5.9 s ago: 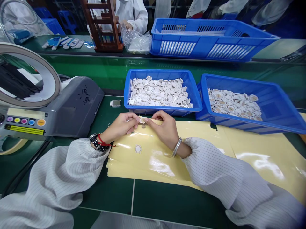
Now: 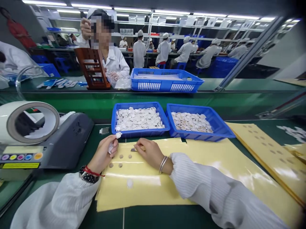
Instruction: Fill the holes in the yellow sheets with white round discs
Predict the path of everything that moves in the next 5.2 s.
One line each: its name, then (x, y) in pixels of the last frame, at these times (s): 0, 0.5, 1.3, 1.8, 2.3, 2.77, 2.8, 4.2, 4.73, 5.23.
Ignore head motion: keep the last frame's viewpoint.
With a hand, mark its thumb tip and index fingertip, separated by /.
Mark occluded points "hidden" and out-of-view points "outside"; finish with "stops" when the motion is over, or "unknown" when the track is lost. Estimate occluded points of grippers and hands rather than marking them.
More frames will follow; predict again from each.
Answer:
small blade tool with taped handle: (135, 149) (135, 153) (137, 140) (138, 143) (138, 144) (138, 144) (138, 144) (132, 150) (125, 157) hidden
white round disc: (118, 135) (123, 138) (129, 141) (128, 143) (129, 143) (129, 144) (129, 144) hidden hidden hidden
small brown round sticker: (130, 156) (130, 157) (130, 141) (129, 143) (129, 143) (129, 144) (129, 144) hidden hidden hidden
left hand: (118, 135)/(116, 143) (122, 137)/(120, 144) (127, 141)/(124, 150) (127, 141)/(125, 150) (128, 142)/(125, 151) (128, 142)/(126, 150) (128, 142)/(126, 150) (120, 143)/(120, 136) (118, 136)/(119, 136) unknown
right hand: (136, 145)/(138, 148) (131, 156)/(137, 151) (132, 139)/(138, 142) (132, 140)/(138, 144) (130, 142)/(137, 145) (130, 141)/(137, 145) (130, 141)/(137, 145) (133, 146)/(127, 144) (122, 161)/(123, 159) unknown

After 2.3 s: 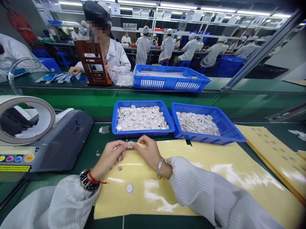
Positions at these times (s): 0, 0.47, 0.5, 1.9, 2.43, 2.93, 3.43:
small blade tool with taped handle: (139, 145) (139, 145) (139, 145) (132, 152) (126, 159) hidden hidden
left hand: (129, 143)/(125, 153) (129, 143)/(126, 151) (129, 143)/(126, 151) (120, 143)/(120, 136) (118, 136)/(119, 136) unknown
right hand: (131, 143)/(138, 146) (131, 143)/(138, 146) (131, 143)/(138, 146) (134, 148)/(128, 145) (122, 164)/(123, 161) unknown

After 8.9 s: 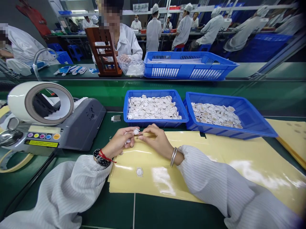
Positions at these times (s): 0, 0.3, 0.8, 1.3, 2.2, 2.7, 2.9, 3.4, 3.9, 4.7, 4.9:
small blade tool with taped handle: (145, 134) (146, 132) (146, 133) (146, 133) (144, 132) (139, 139) (138, 142) (139, 142) (145, 135) (143, 137) (143, 138)
white round disc: hidden hidden hidden hidden hidden hidden hidden (128, 132) (130, 133) (133, 136) (133, 137)
white round disc: hidden hidden hidden hidden hidden hidden hidden (127, 136) (130, 140) (133, 144) (133, 144)
white round disc: hidden hidden hidden hidden hidden (123, 137) (122, 143) (132, 168) stops
small brown round sticker: hidden hidden hidden hidden hidden (131, 145) (131, 145) (131, 145) (135, 133) (133, 136) (133, 137)
left hand: (136, 132)/(139, 129) (137, 134)/(140, 130) (137, 135)/(140, 131) (138, 135)/(141, 131) (141, 135)/(140, 127) (129, 134)/(133, 125) (130, 130)/(134, 126) (130, 129)/(135, 127) (130, 131)/(137, 128) (133, 133)/(142, 130) (133, 133)/(142, 130)
right hand: (139, 137)/(141, 136) (141, 132)/(142, 132) (139, 133)/(141, 134) (139, 133)/(141, 134) (138, 135)/(138, 129) (142, 130)/(140, 132) (137, 141)/(138, 141) (132, 144)/(138, 143) (137, 133)/(144, 135) (135, 137)/(142, 138) (135, 137)/(142, 138)

